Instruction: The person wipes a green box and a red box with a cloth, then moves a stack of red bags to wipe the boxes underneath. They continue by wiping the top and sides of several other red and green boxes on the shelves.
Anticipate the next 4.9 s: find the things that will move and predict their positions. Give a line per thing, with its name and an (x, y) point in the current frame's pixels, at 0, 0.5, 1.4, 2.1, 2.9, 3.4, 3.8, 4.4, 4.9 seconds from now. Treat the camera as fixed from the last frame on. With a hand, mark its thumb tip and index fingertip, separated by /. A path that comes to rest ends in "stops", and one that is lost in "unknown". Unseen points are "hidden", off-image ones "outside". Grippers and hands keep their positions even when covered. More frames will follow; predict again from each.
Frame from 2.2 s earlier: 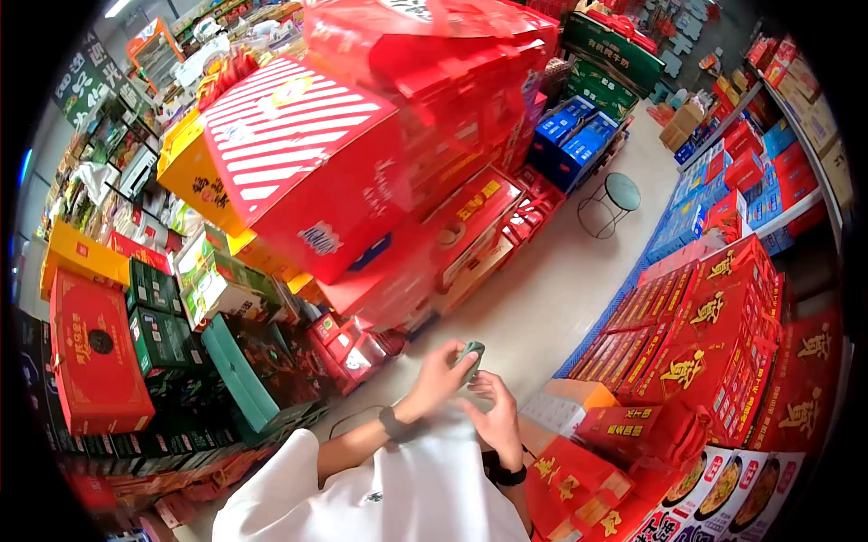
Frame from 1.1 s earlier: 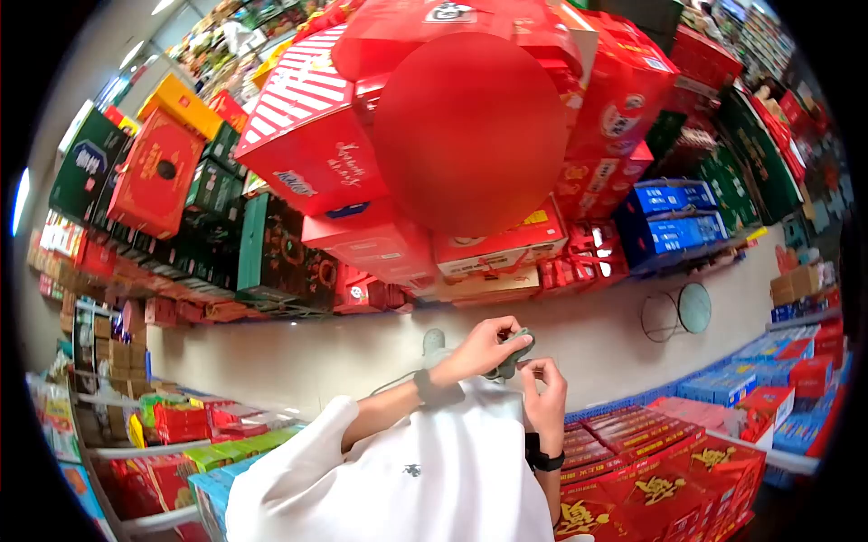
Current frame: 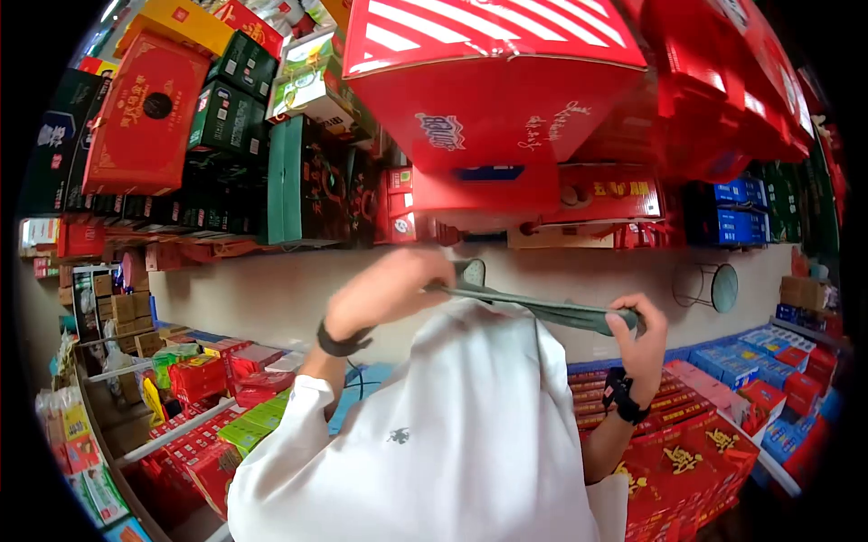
dark green cloth: (549, 310) (474, 198) (485, 203) (472, 208) (488, 239) (485, 276) (416, 46) (484, 13) (441, 207)
left hand: (441, 299)/(446, 285) (427, 182)/(418, 174) (432, 197)/(407, 181) (432, 213)/(408, 217) (407, 233)/(401, 220) (357, 256)/(358, 242) outside (414, 101)/(423, 17) (445, 242)/(446, 246)
right hand: (610, 316)/(614, 310) (529, 217)/(530, 205) (459, 223)/(451, 193) (511, 219)/(500, 201) (559, 251)/(573, 241) (580, 313)/(605, 302) (735, 45)/(764, 31) (473, 59)/outside (567, 224)/(589, 189)

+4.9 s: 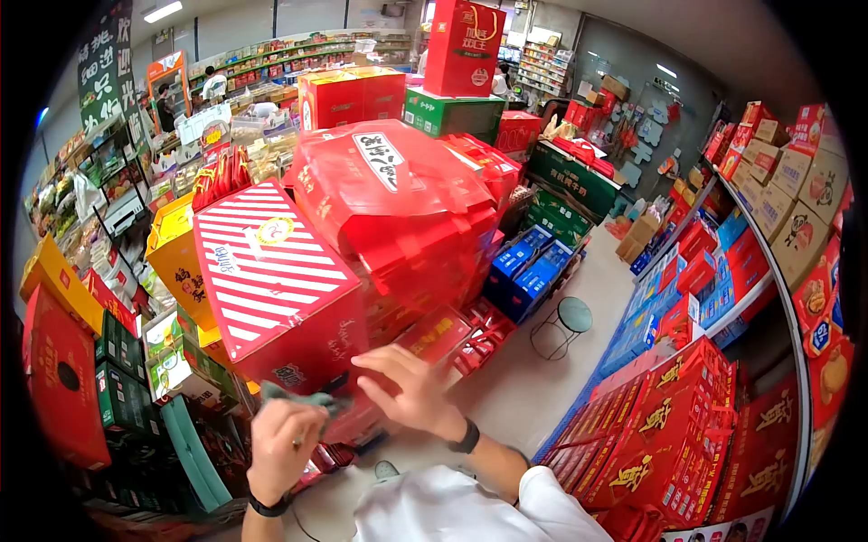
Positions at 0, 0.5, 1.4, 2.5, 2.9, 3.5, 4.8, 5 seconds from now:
dark green cloth: (306, 404) (457, 459) (396, 516) outside outside hidden hidden hidden
left hand: (318, 420)/(318, 418) (448, 448)/(446, 440) outside/(417, 532) outside unknown
right hand: (362, 379)/(358, 359) (476, 468)/(461, 463) (425, 495)/(409, 489) outside outside unknown

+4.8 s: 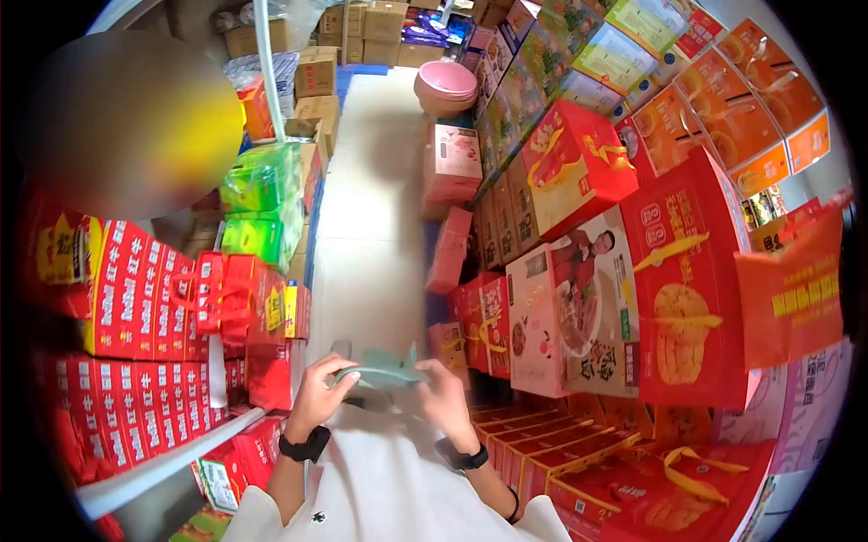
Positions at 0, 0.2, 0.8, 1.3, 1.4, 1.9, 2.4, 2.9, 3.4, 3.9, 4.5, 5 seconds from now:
dark green cloth: (384, 373) (391, 303) (479, 174) (531, 117) (534, 118) (555, 85) (563, 125) (599, 96) (591, 120) (594, 144) (582, 139) (577, 122)
left hand: (355, 376)/(355, 367) (367, 294)/(366, 289) (481, 143)/(475, 144) (536, 113)/(530, 112) (538, 112)/(533, 112) (561, 87)/(559, 90) (582, 90)/(578, 96) (579, 74)/(576, 82) (576, 106)/(585, 104) (574, 129)/(585, 128) (577, 139)/(593, 137) (571, 115)/(582, 111)
right hand: (419, 379)/(419, 369) (435, 311)/(434, 305) (496, 206)/(493, 192) (613, 159)/(612, 154) (627, 169)/(631, 166) (572, 130)/(587, 138) (554, 162)/(560, 162) (637, 107)/(645, 109) (597, 158)/(603, 159) (610, 177)/(616, 177) (585, 147)/(598, 147) (578, 122)/(589, 121)

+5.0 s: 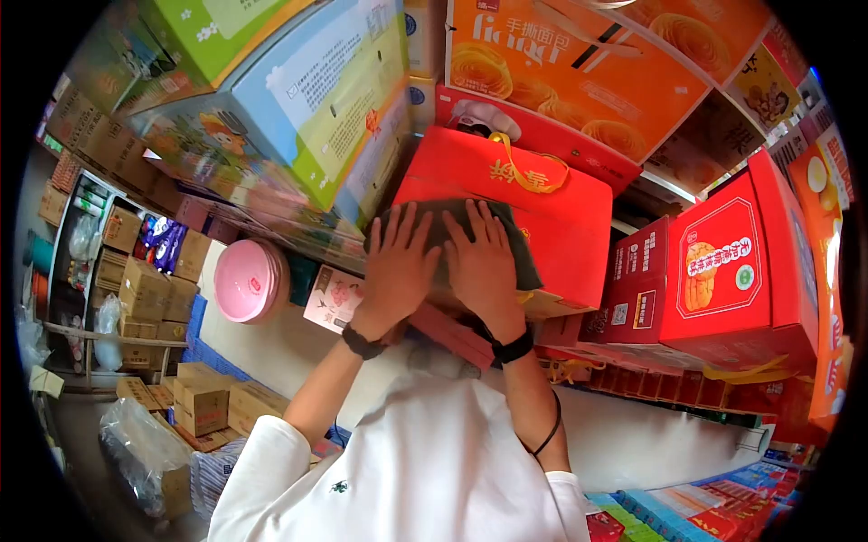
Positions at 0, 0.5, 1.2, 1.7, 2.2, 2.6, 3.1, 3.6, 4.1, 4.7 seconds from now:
dark green cloth: (450, 247) (531, 256) (440, 216) (508, 219) (494, 201) (442, 239) (527, 277) (528, 299) (513, 417) (538, 506)
left hand: (431, 249)/(424, 214) (570, 268)/(571, 230) (440, 209)/(428, 172) (563, 225)/(558, 185) (483, 181)/(472, 148) (430, 243)/(421, 204) (532, 309)/(548, 264) (524, 318)/(547, 304) (484, 415)/(501, 401) (510, 492)/(513, 488)
right hand: (451, 245)/(452, 213) (584, 272)/(593, 244) (456, 215)/(457, 184) (575, 233)/(584, 207) (499, 187)/(507, 159) (452, 251)/(447, 217) (569, 313)/(574, 282) (581, 341)/(589, 323) (532, 435)/(543, 421) (556, 522)/(569, 521)

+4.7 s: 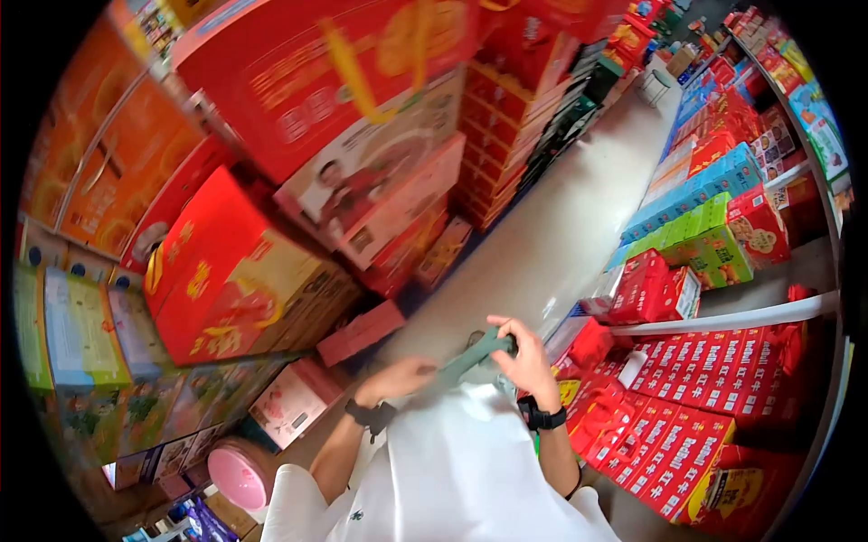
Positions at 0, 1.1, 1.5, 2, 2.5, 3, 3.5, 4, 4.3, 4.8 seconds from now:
dark green cloth: (469, 359) (648, 229) (671, 183) (686, 139) (671, 89) (652, 67) (646, 60) (638, 60) (634, 54) (634, 51)
left hand: (439, 379)/(445, 372) (633, 221)/(635, 214) (657, 174)/(658, 166) (672, 134)/(672, 132) (659, 91)/(658, 87) (646, 67)/(639, 67) (640, 69)/(635, 67) (635, 71)/(631, 69) (632, 62)/(630, 57) (631, 52)/(628, 49)
right hand: (495, 352)/(504, 337) (655, 245)/(664, 244) (685, 196)/(692, 196) (696, 144)/(700, 143) (677, 89)/(681, 86) (667, 70)/(661, 66) (655, 55)/(650, 53) (645, 55)/(644, 52) (644, 53)/(640, 52) (639, 49)/(635, 48)

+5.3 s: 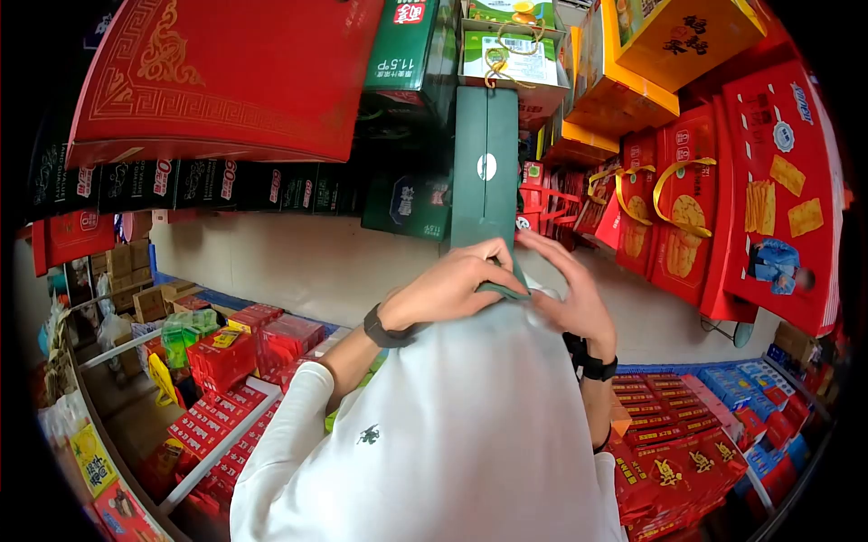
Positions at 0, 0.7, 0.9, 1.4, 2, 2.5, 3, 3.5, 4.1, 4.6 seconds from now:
dark green cloth: (505, 285) (503, 292) (503, 281) (480, 242) (488, 258) (492, 262) (490, 176) (477, 220) stops
left hand: (496, 300)/(521, 294) (477, 293)/(495, 280) (456, 280)/(462, 268) (475, 271)/(481, 257) (456, 259)/(452, 244) (397, 257)/(396, 246) (394, 202)/(400, 192) (438, 227)/(427, 210) (472, 241)/(452, 209) (473, 234)/(454, 207)
right hand: (533, 293)/(524, 248) (528, 310)/(532, 296) (534, 310)/(543, 298) (530, 292)/(534, 279) (541, 265)/(537, 259) (594, 264)/(590, 260) (616, 239)/(613, 232) (538, 248)/(541, 232) (493, 252)/(516, 218) (495, 246)/(515, 218)

